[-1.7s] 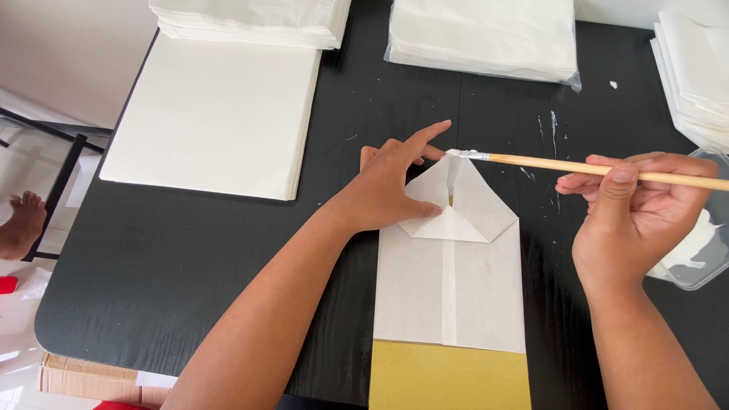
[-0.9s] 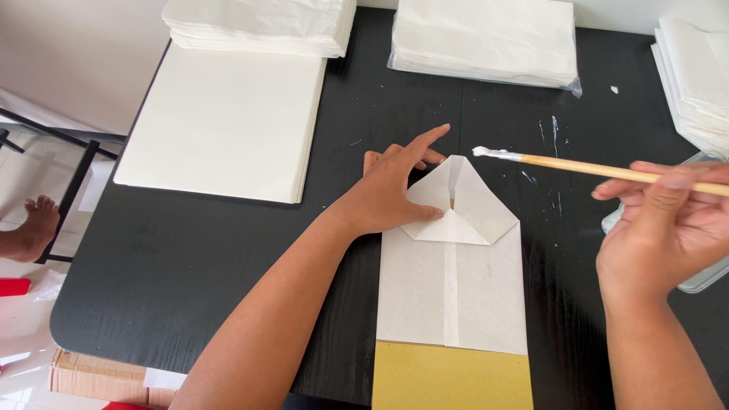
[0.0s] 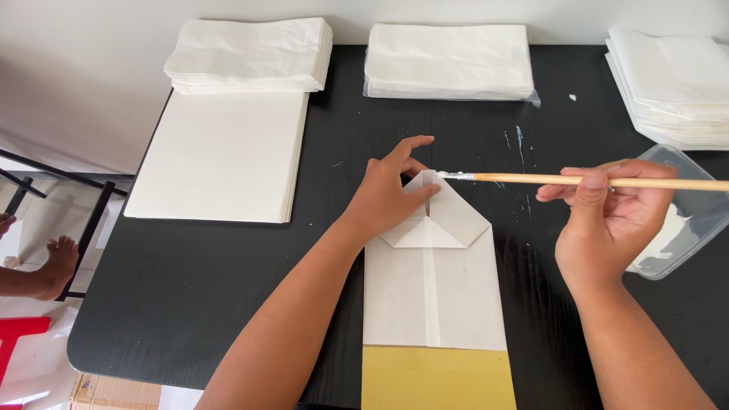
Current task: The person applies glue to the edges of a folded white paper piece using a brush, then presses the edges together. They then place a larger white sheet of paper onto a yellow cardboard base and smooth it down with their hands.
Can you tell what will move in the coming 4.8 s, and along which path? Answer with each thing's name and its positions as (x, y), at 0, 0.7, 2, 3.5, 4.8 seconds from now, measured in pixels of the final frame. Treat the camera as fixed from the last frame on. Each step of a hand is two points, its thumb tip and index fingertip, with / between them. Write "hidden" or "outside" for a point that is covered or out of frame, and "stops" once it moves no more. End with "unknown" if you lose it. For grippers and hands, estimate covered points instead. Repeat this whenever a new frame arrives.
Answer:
wooden glue brush: (587, 180) (562, 178) (563, 182) (570, 180) (573, 194)
right hand: (595, 167)/(611, 172) (565, 164)/(585, 170) (576, 174)/(598, 172) (580, 167)/(602, 167) (579, 183)/(615, 168)

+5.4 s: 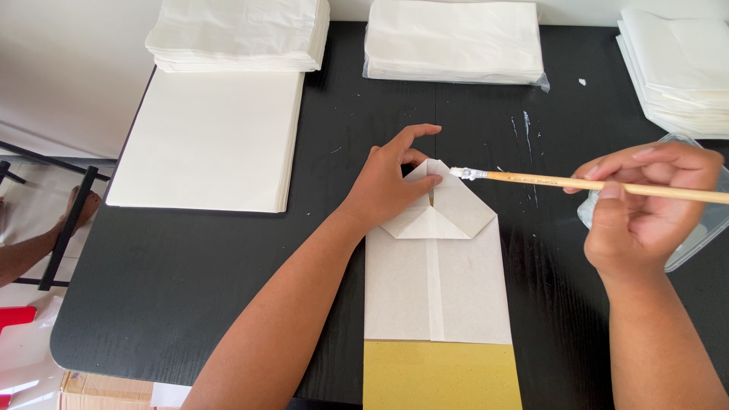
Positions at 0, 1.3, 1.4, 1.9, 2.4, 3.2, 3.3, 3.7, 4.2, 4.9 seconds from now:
wooden glue brush: (597, 186) (599, 189) (602, 189) (594, 188) (602, 189) (598, 187) (604, 188) (728, 163) outside (697, 190)
left hand: (436, 181)/(438, 133) (435, 180)/(439, 132) (435, 180)/(439, 133) (435, 180)/(437, 132) (435, 180)/(438, 132) (433, 183)/(440, 134) (434, 184)/(439, 134) (432, 207)/(438, 135) (427, 225)/(428, 153) (416, 217)/(427, 176)
right hand: (608, 178)/(646, 161) (590, 180)/(623, 162) (594, 179)/(628, 163) (580, 178)/(614, 166) (601, 177)/(631, 161) (595, 175)/(625, 160) (600, 174)/(631, 162) outside outside (629, 157)/(669, 150)

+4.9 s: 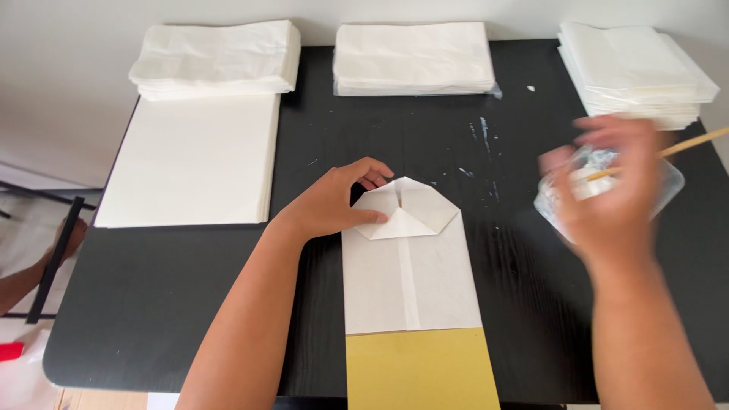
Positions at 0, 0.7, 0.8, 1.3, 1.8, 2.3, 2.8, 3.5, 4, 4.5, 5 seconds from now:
left hand: (383, 219)/(392, 181) (385, 224)/(392, 180) (385, 224)/(391, 183) (388, 224)/(390, 203) (386, 222)/(387, 205) (386, 224)/(389, 211) (387, 224)/(390, 211) (391, 236)/(391, 215) (379, 233)/(373, 208) (383, 241)/(379, 198) (392, 242)/(400, 222)
right hand: (560, 152)/(589, 144) (406, 239)/(409, 186) (407, 239)/(408, 188) (405, 236)/(405, 197) (405, 237)/(399, 211) (402, 234)/(394, 213) (401, 233)/(396, 221) (403, 240)/(400, 226) (406, 240)/(400, 228) (406, 241)/(403, 228) (424, 238)/(422, 205)

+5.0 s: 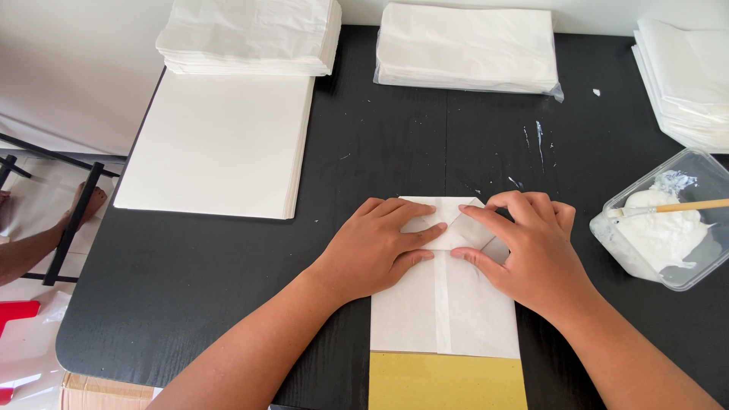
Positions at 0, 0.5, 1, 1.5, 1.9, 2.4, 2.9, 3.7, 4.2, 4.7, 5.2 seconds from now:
left hand: (431, 255)/(440, 231) (431, 253)/(440, 233) (431, 253)/(440, 233) (430, 255)/(438, 234) (429, 253)/(438, 233) (428, 252)/(446, 217) (428, 251)/(440, 228) (431, 252)/(439, 224) (428, 257)/(435, 209) (426, 266)/(418, 174) (421, 256)/(415, 168)
right hand: (464, 251)/(464, 215) (468, 250)/(469, 222) (466, 245)/(454, 221) (472, 244)/(453, 227) (484, 229)/(484, 201) (464, 244)/(448, 225) (458, 245)/(442, 234) (460, 247)/(452, 201) (455, 248)/(446, 200) (455, 250)/(465, 180) (455, 247)/(465, 178)

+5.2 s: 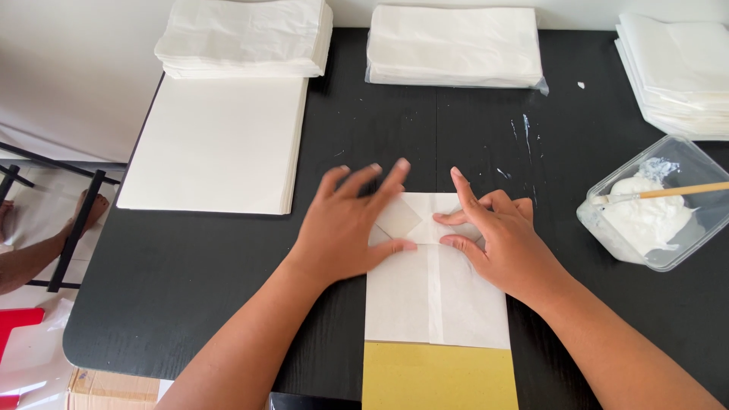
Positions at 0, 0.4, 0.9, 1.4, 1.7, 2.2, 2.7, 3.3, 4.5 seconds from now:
left hand: (412, 248)/(404, 163) (418, 256)/(416, 189) (418, 244)/(431, 200) (420, 249)/(436, 220) (423, 230)/(418, 209) (422, 216)/(427, 209) (399, 197)/(390, 188) (350, 162)/(350, 164) (386, 196)/(390, 169)
right hand: (446, 240)/(453, 172) (444, 241)/(452, 174) (480, 221)/(480, 161) (484, 208)/(492, 157) (491, 212)/(467, 183) (453, 256)/(423, 215) (481, 211)/(481, 205) (505, 189)/(504, 193) (489, 197)/(493, 168)

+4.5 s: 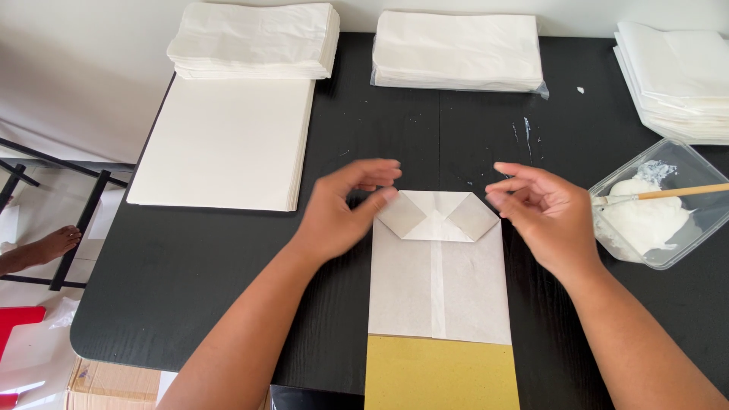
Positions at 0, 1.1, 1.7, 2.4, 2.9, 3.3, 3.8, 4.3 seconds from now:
left hand: (391, 192)/(396, 166) (429, 244)/(434, 221) (429, 243)/(433, 219) (423, 239)/(429, 199) (423, 239)/(410, 167) (431, 244)/(427, 197) (429, 246)/(434, 212) (429, 211)/(434, 175)
right hand: (491, 195)/(495, 167) (477, 228)/(457, 186) (473, 228)/(458, 179) (454, 242)/(440, 204) (453, 243)/(440, 197) (474, 225)/(479, 171) (447, 251)/(443, 224) (458, 222)/(450, 205)

